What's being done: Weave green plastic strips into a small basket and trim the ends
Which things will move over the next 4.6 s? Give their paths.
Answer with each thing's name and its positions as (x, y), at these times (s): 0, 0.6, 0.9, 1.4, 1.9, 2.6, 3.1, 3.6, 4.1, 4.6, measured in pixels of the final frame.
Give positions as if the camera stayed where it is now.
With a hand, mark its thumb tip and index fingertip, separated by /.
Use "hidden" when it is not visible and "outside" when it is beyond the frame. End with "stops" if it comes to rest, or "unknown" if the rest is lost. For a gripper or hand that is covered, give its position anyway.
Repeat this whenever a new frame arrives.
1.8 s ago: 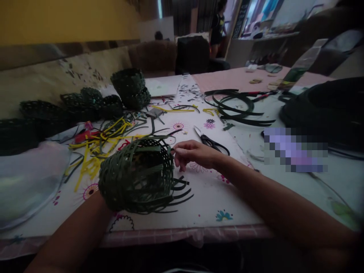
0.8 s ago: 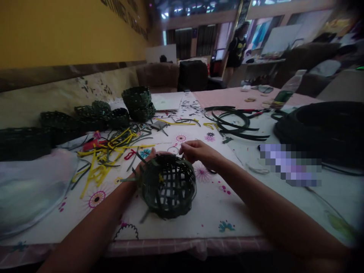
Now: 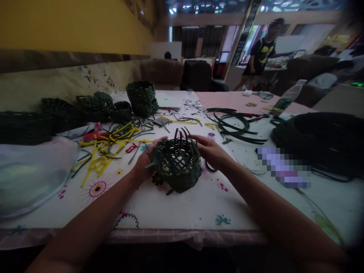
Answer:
dark green woven basket with loose strip ends: (177, 163) (187, 173) (189, 174) (188, 172) (191, 170) (190, 158) (187, 156) (187, 157) stops
left hand: (159, 141)/(167, 139) (168, 154)/(177, 149) (170, 158)/(173, 153) (168, 157)/(166, 153) (172, 157)/(167, 157) (167, 152)/(162, 156) (167, 154)/(165, 161) (168, 156)/(165, 161) (168, 156)/(164, 161) (167, 157)/(163, 163)
right hand: (190, 144)/(185, 138) (219, 153)/(188, 137) (215, 142)/(188, 141) (195, 157)/(182, 144) (202, 137)/(191, 139) (217, 131)/(190, 136) (200, 142)/(190, 140) (198, 143)/(189, 138) stops

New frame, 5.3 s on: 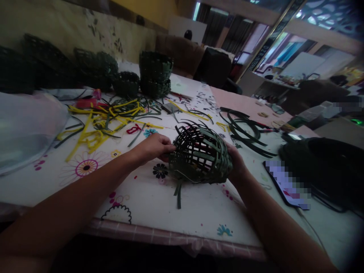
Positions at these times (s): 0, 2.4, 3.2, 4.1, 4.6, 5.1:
left hand: (178, 149)/(171, 151) (178, 156)/(179, 156) (176, 149)/(171, 148) (173, 146)/(177, 149) (174, 147)/(176, 146) (178, 148)/(169, 154)

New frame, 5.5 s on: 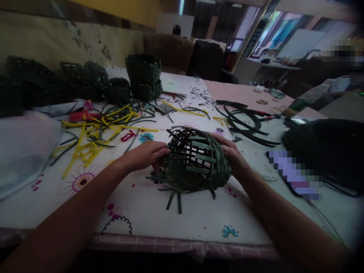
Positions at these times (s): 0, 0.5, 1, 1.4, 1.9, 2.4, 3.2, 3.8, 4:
dark green woven basket with loose strip ends: (198, 160) (196, 160) (198, 164) (200, 167) (200, 166) (198, 165) (199, 166) (197, 167) (195, 168)
left hand: (171, 151)/(163, 159) (170, 151)/(162, 159) (172, 151)/(162, 161) (173, 158)/(170, 156) (173, 156)/(171, 155) (172, 156)/(173, 154) (173, 163)/(169, 166) (169, 159)/(164, 167) (168, 158)/(164, 168)

